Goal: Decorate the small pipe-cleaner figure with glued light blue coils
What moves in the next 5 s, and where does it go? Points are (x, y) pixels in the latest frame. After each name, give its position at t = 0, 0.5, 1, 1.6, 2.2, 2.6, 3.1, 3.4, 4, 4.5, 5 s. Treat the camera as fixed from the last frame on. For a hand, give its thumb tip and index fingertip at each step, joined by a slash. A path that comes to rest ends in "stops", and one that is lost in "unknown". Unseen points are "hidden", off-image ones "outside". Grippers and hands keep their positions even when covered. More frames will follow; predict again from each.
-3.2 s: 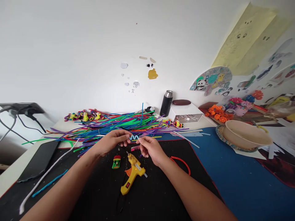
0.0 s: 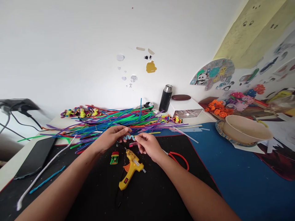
left hand: (131, 129)/(132, 133) (135, 139)/(133, 141) (134, 138)/(130, 140) (135, 142)/(131, 142) (136, 141)/(132, 141) (136, 139)/(132, 140) (136, 138)/(132, 140) (133, 129)/(132, 135) (129, 130)/(126, 137) (129, 131)/(127, 138) (131, 134)/(129, 139)

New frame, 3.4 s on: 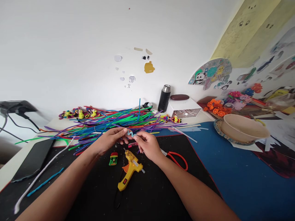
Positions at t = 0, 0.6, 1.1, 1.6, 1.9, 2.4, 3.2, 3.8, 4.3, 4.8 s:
left hand: (131, 129)/(131, 136) (127, 131)/(125, 137) (128, 132)/(126, 138) (129, 135)/(127, 140) (129, 135)/(127, 139) (128, 132)/(128, 136) (130, 132)/(129, 135) (132, 136)/(130, 139) (133, 136)/(132, 137) (135, 137)/(132, 140)

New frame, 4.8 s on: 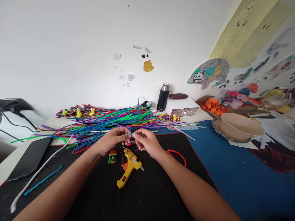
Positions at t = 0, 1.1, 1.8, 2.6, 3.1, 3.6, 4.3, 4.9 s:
left hand: (134, 135)/(131, 138) (135, 137)/(132, 138) (134, 135)/(131, 137) (129, 128)/(131, 131) (129, 131)/(129, 132) (131, 137)/(132, 129) (131, 134)/(132, 130) (130, 134)/(131, 131)

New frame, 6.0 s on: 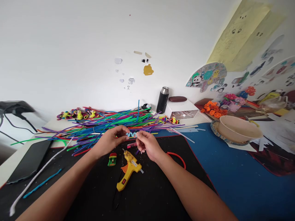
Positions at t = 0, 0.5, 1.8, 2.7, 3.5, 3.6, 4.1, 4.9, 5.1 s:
left hand: (130, 136)/(129, 134) (129, 134)/(128, 134) (134, 135)/(131, 138) (135, 141)/(133, 141) (133, 141)/(133, 139) (133, 140)/(132, 139) (133, 139)/(133, 139) (134, 140)/(133, 140) (135, 143)/(133, 142)

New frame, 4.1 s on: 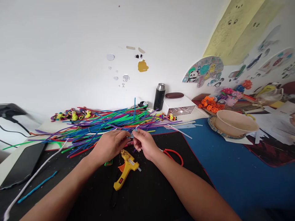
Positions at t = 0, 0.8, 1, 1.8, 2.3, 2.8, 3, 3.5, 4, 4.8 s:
left hand: (129, 138)/(129, 138) (130, 139)/(130, 139) (131, 142)/(129, 141) (129, 139)/(129, 141) (128, 139)/(125, 144) (131, 141)/(129, 142) (131, 139)/(129, 142) (127, 133)/(127, 138) (129, 134)/(128, 136) (130, 137)/(127, 139)

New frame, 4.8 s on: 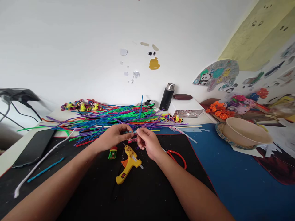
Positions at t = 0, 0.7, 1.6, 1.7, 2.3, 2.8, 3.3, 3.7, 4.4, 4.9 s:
light blue coiled pipe cleaner: (135, 133) (135, 133) (134, 134) (134, 134) (133, 133) (134, 133) (134, 132) (135, 131) (133, 127) (133, 128)
left hand: (136, 134)/(132, 136) (136, 134)/(132, 137) (137, 132)/(134, 135) (137, 132)/(133, 134) (134, 130)/(131, 134) (135, 133)/(131, 137) (135, 128)/(134, 131) (134, 129)/(134, 130) (125, 121)/(128, 124) (125, 121)/(128, 124)
right hand: (137, 129)/(138, 135) (136, 129)/(137, 135) (134, 131)/(134, 138) (135, 131)/(134, 137) (135, 131)/(135, 137) (135, 132)/(137, 138) (138, 129)/(138, 135) (139, 128)/(139, 135) (141, 125)/(141, 130) (141, 126)/(141, 130)

